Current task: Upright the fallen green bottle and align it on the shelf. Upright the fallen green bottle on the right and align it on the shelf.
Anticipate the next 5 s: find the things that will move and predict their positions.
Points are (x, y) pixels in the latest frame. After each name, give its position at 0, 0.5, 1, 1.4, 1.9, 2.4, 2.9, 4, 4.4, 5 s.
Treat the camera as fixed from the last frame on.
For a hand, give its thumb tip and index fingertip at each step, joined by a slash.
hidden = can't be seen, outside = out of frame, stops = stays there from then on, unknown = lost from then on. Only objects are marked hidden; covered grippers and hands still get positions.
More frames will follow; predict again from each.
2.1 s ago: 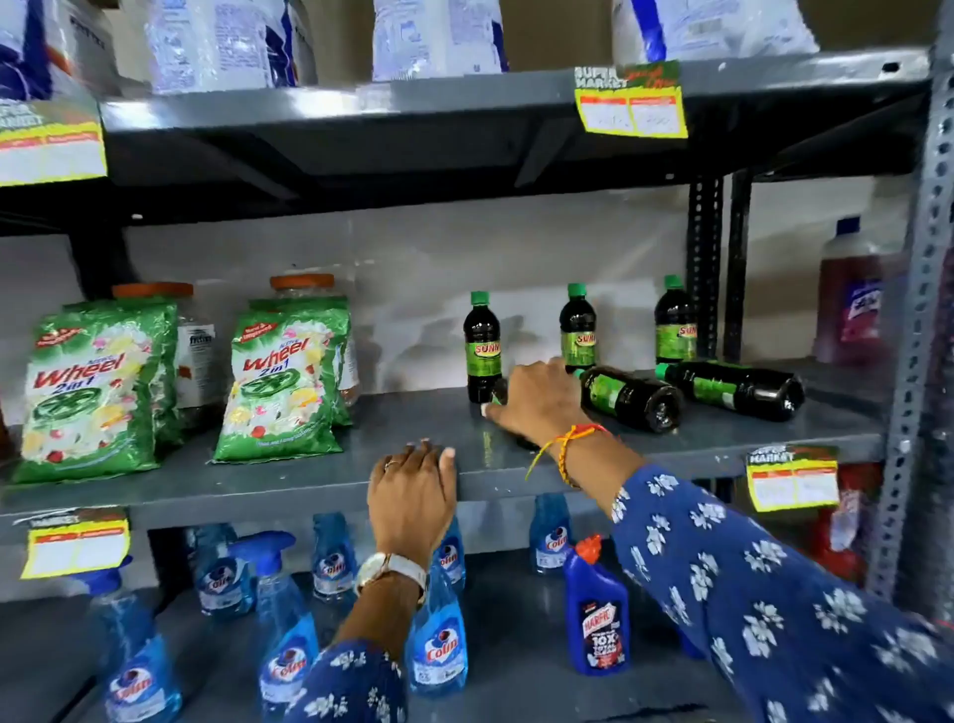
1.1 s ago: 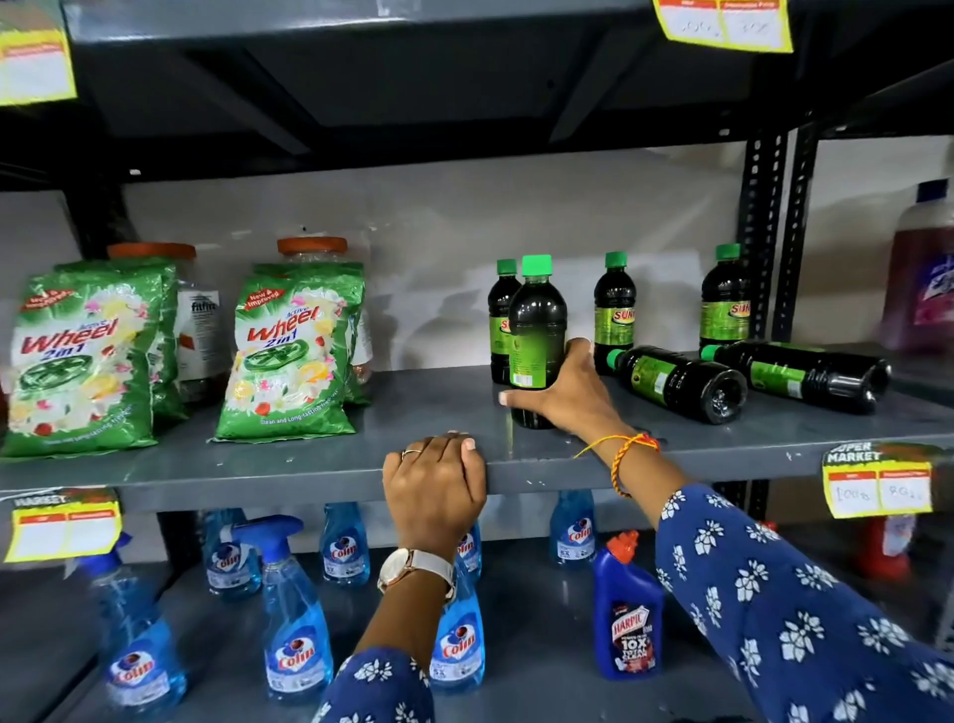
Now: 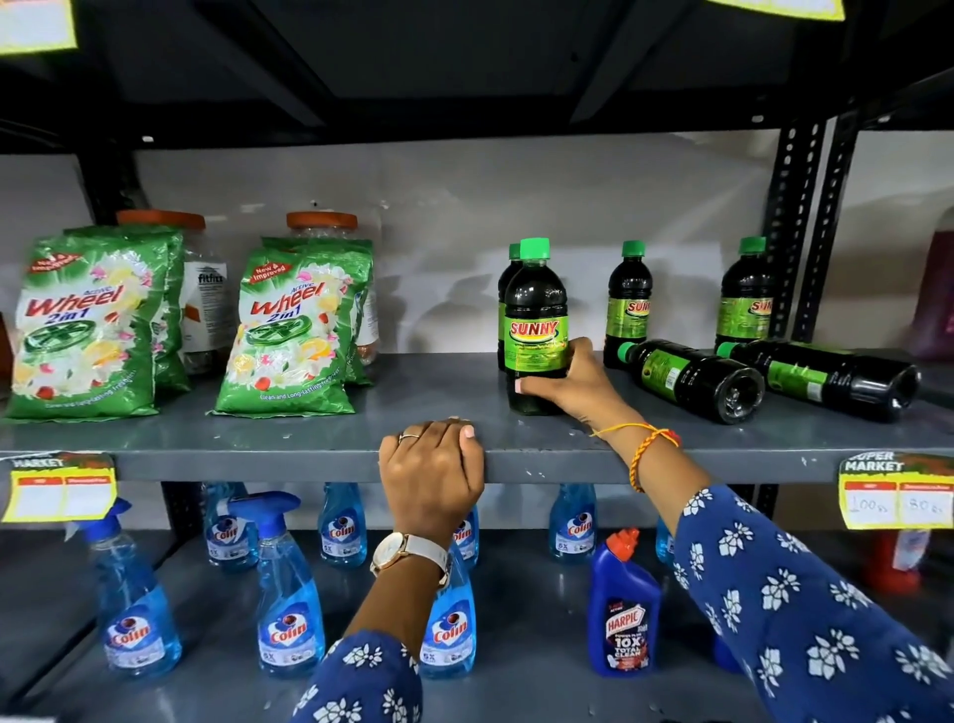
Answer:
dark Sunny bottle with green cap and label: (690, 379) (690, 379) (690, 379) (690, 379) (697, 377) (701, 328) (687, 328) (675, 329) (676, 328) (706, 337)
left hand: (462, 426)/(463, 437) (462, 425)/(464, 444) (461, 428)/(461, 455) (464, 425)/(465, 439) (697, 413)/(666, 435) (689, 421)/(664, 440) (686, 422)/(670, 437) (687, 424)/(669, 441) (681, 426)/(665, 446) (686, 426)/(667, 456)
right hand: (512, 386)/(550, 355) (522, 395)/(555, 364) (525, 406)/(554, 370) (527, 396)/(562, 370) (676, 358)/(687, 325) (670, 353)/(713, 336) (661, 383)/(694, 340) (662, 378)/(692, 339) (657, 377)/(689, 343) (682, 396)/(716, 359)

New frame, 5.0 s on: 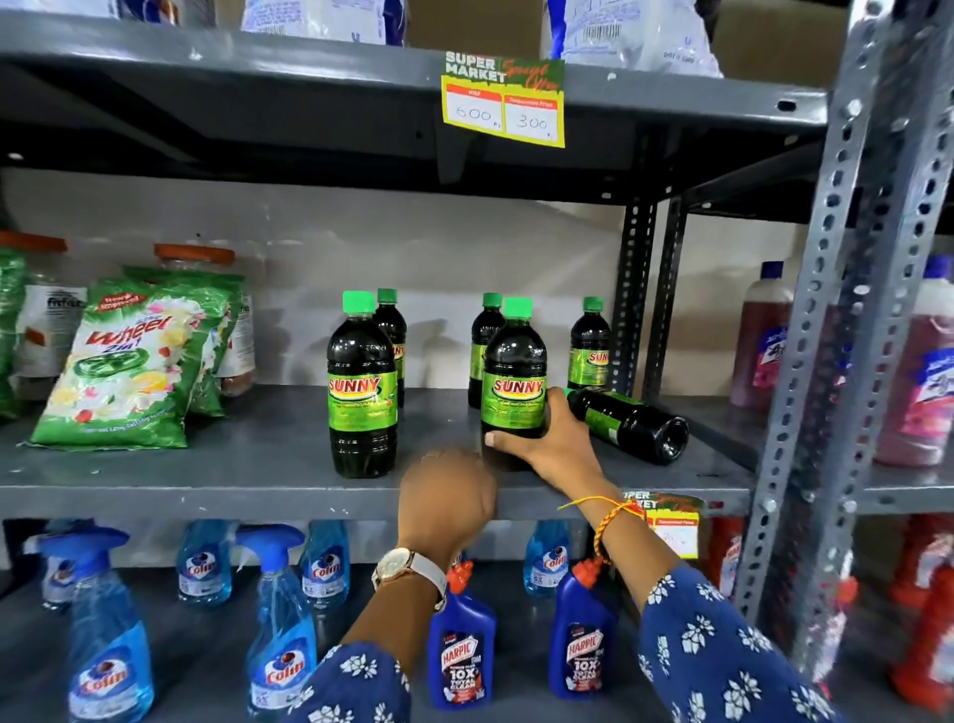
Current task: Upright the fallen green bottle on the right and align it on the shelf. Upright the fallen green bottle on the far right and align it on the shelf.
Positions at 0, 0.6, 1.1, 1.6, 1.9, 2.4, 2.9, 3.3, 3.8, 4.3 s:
dark Sunny bottle with green cap and label: (626, 423) (626, 423) (626, 423) (624, 416) (631, 381) (620, 380) (618, 378) (617, 379) (628, 386) (646, 394)
left hand: (478, 467)/(468, 494) (478, 466)/(470, 489) (467, 443)/(461, 423) (619, 440)/(588, 488) (615, 442)/(593, 493) (611, 445)/(599, 493) (610, 446)/(598, 490) (611, 445)/(596, 489) (608, 437)/(592, 485) (604, 440)/(595, 488)
right hand: (487, 439)/(525, 406) (498, 447)/(535, 414) (605, 364)/(632, 370) (621, 406)/(631, 403) (616, 386)/(629, 378) (602, 420)/(623, 397) (602, 420)/(627, 388) (605, 415)/(626, 382) (614, 424)/(633, 387) (633, 437)/(647, 404)

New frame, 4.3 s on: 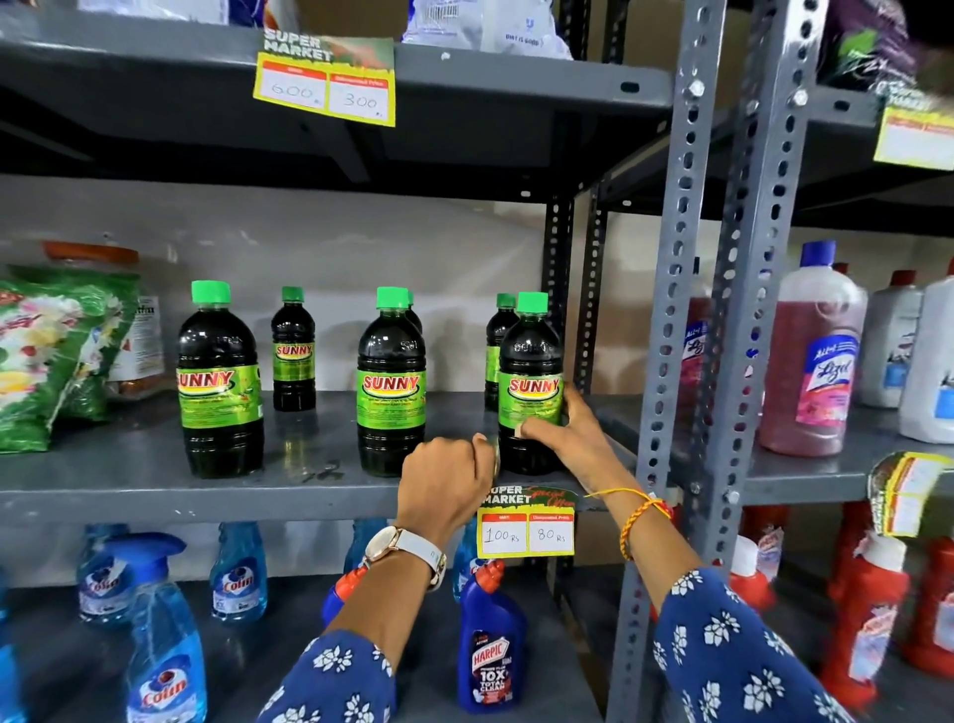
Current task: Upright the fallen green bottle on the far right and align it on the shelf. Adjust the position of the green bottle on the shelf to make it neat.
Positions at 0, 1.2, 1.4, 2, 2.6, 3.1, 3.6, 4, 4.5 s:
left hand: (477, 433)/(462, 483) (267, 432)/(187, 427) (263, 435)/(187, 429) (262, 442)/(192, 430) (285, 448)/(213, 391) (429, 428)/(368, 419) (429, 427)/(361, 422) stops
right hand: (514, 430)/(528, 396) (353, 462)/(388, 416) (353, 461)/(391, 415) (354, 463)/(388, 413) (516, 412)/(554, 396) (497, 452)/(506, 420) (496, 452)/(513, 414) (496, 453)/(513, 418) (495, 428)/(525, 402)

